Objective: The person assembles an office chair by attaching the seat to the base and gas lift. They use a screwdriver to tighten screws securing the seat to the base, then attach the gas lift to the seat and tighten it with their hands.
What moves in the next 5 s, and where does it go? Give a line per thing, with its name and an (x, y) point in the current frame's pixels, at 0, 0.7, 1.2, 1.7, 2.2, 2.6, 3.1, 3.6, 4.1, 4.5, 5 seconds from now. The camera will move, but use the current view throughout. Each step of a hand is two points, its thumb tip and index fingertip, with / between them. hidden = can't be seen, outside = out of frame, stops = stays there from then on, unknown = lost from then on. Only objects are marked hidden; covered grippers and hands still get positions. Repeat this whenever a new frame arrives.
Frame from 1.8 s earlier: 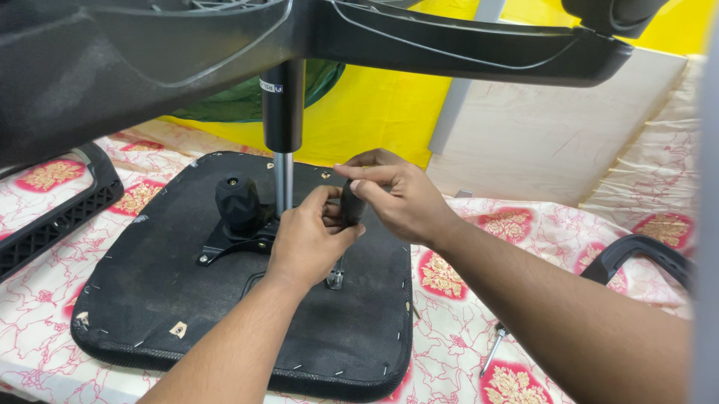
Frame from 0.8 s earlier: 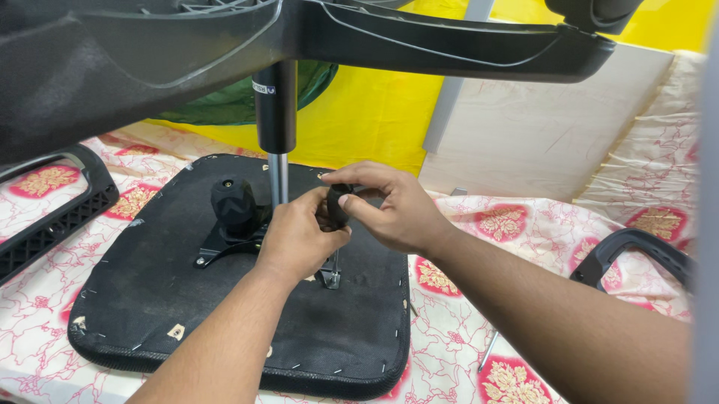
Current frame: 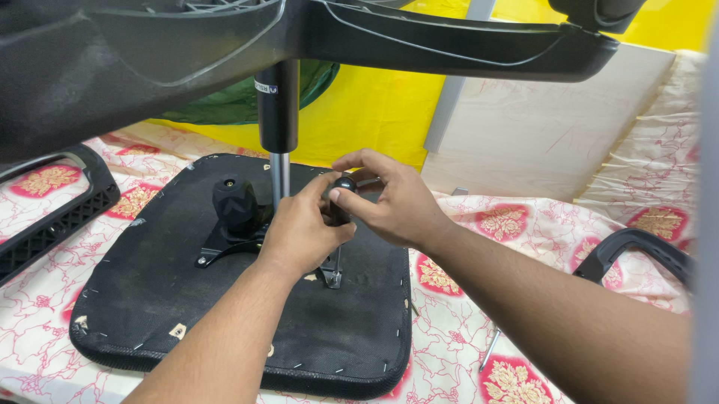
black-handled screwdriver: (340, 212) (343, 221) (338, 222) (339, 216) (336, 220) (341, 224) (333, 225) (346, 229) (343, 223) (343, 227) (338, 228)
left hand: (350, 229)/(337, 178) (353, 232)/(335, 206) (355, 238)/(345, 200) (349, 233)/(341, 201) (363, 231)/(344, 193) (354, 236)/(343, 207) (347, 241)/(340, 204) (367, 240)/(346, 208) (356, 239)/(335, 197) (358, 246)/(342, 216) (351, 245)/(344, 208)
right hand: (333, 195)/(335, 169) (325, 212)/(355, 194) (342, 208)/(334, 184) (344, 198)/(331, 165) (329, 204)/(327, 179) (324, 214)/(357, 191) (343, 217)/(316, 189) (330, 216)/(335, 191) (353, 204)/(331, 187) (329, 215)/(334, 194) (337, 213)/(328, 190)

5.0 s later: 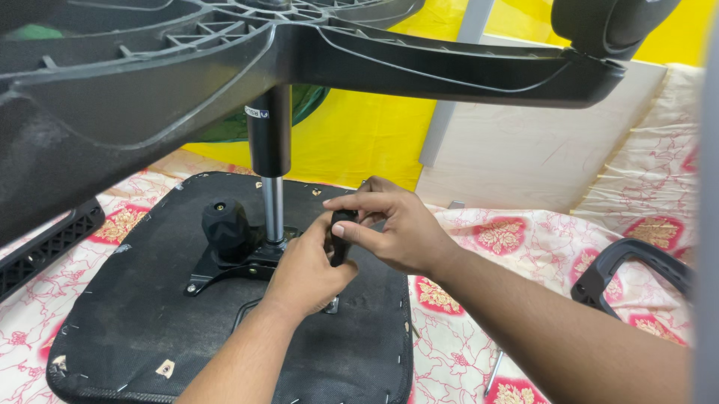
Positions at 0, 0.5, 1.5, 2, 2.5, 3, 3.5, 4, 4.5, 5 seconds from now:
black-handled screwdriver: (339, 247) (344, 240) (321, 254) (329, 259) (327, 262) (341, 257) (344, 263) (339, 261) stops
left hand: (352, 264)/(346, 225) (359, 249)/(343, 219) (337, 260)/(319, 250) (351, 264)/(327, 243) (342, 263)/(321, 245) (355, 263)/(332, 242) (363, 263)/(336, 239) (362, 269)/(333, 240) (345, 266)/(323, 248) (352, 264)/(328, 250)
right hand: (339, 232)/(329, 209) (352, 220)/(333, 201) (322, 234)/(302, 209) (314, 251)/(317, 220) (335, 250)/(315, 224) (342, 238)/(332, 217) (330, 253)/(327, 230) (330, 252)/(327, 223) (352, 246)/(320, 224) (328, 254)/(323, 223)

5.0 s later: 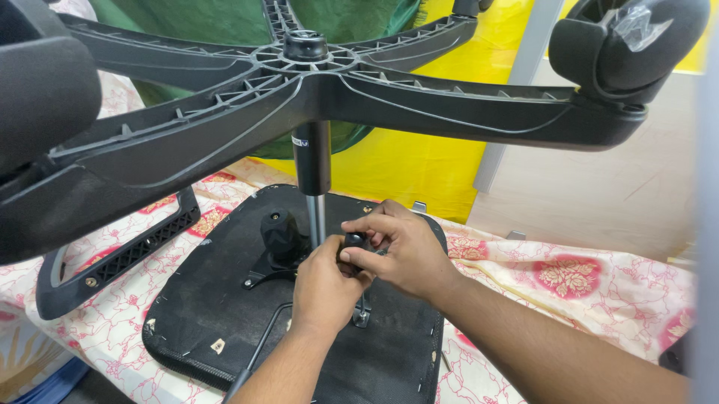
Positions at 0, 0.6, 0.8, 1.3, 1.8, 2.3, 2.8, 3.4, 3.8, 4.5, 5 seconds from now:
right hand: (345, 258)/(346, 230) (353, 248)/(348, 227) (351, 250)/(352, 224) (353, 248)/(342, 222) (348, 249)/(349, 223) (348, 253)/(338, 230) (356, 248)/(337, 222) (347, 251)/(333, 228) (340, 257)/(347, 225) (347, 261)/(347, 231) (354, 246)/(340, 231)

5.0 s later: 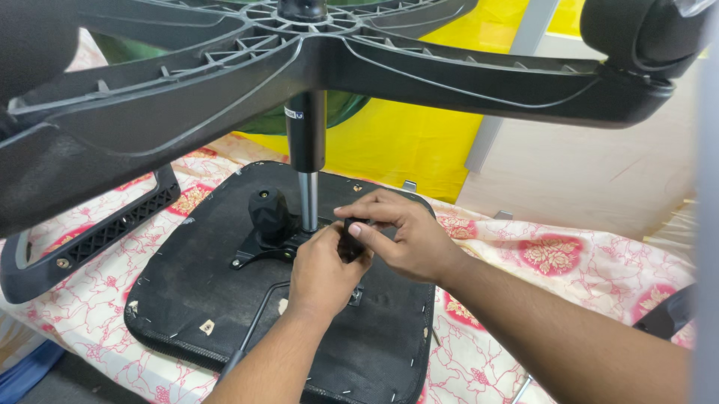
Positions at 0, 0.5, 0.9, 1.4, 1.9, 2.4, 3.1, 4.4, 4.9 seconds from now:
left hand: (371, 249)/(354, 241) (378, 249)/(353, 233) (374, 252)/(357, 218) (371, 254)/(354, 235) (370, 256)/(349, 244) (376, 253)/(352, 239) (380, 264)/(349, 241) (362, 260)/(352, 242) (370, 257)/(353, 236)
right hand: (354, 232)/(338, 216) (349, 235)/(347, 208) (349, 232)/(338, 216) (360, 227)/(341, 206) (346, 235)/(343, 211) (348, 235)/(350, 218) (348, 237)/(342, 211) (363, 230)/(342, 210) (352, 236)/(352, 207)

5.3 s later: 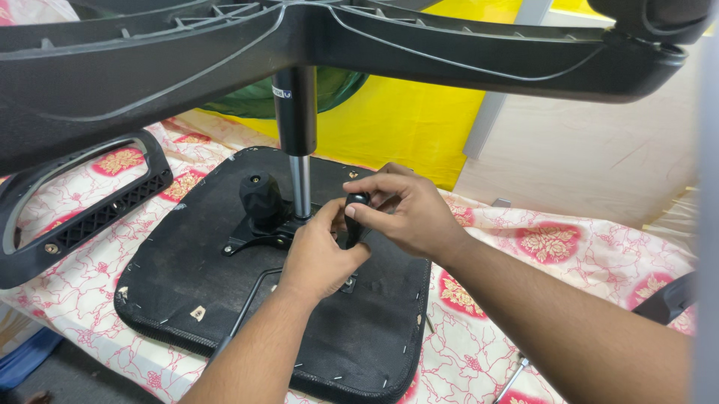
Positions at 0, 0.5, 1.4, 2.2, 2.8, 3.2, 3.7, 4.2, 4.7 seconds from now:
left hand: (367, 246)/(348, 206) (362, 247)/(353, 224) (363, 242)/(351, 226) (363, 240)/(351, 220) (364, 240)/(351, 231) (359, 245)/(349, 230) (367, 243)/(351, 229) (361, 244)/(353, 220) (362, 234)/(347, 202)
right hand: (353, 213)/(348, 191) (358, 207)/(345, 187) (361, 216)/(339, 194) (355, 214)/(342, 182) (346, 220)/(350, 190) (356, 222)/(328, 192) (344, 230)/(369, 197) (354, 216)/(331, 189) (353, 216)/(335, 181)

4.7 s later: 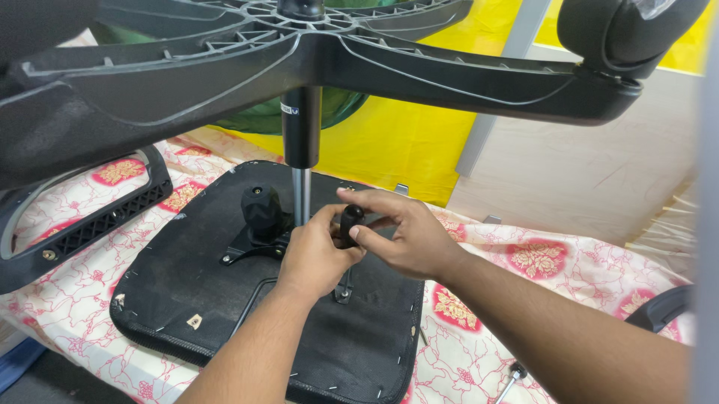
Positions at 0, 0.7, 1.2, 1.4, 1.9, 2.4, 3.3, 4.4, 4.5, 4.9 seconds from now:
left hand: (363, 249)/(348, 217) (361, 253)/(351, 227) (377, 256)/(352, 214) (369, 250)/(350, 223) (369, 261)/(352, 225) (359, 252)/(339, 221) (360, 262)/(342, 210) (374, 242)/(348, 219) stops
right hand: (356, 230)/(339, 196) (350, 224)/(337, 192) (344, 242)/(341, 214) (346, 234)/(350, 208) (345, 243)/(333, 216) (348, 232)/(335, 214) (351, 236)/(331, 217) (361, 232)/(342, 210) (360, 234)/(340, 211) (349, 237)/(350, 213)

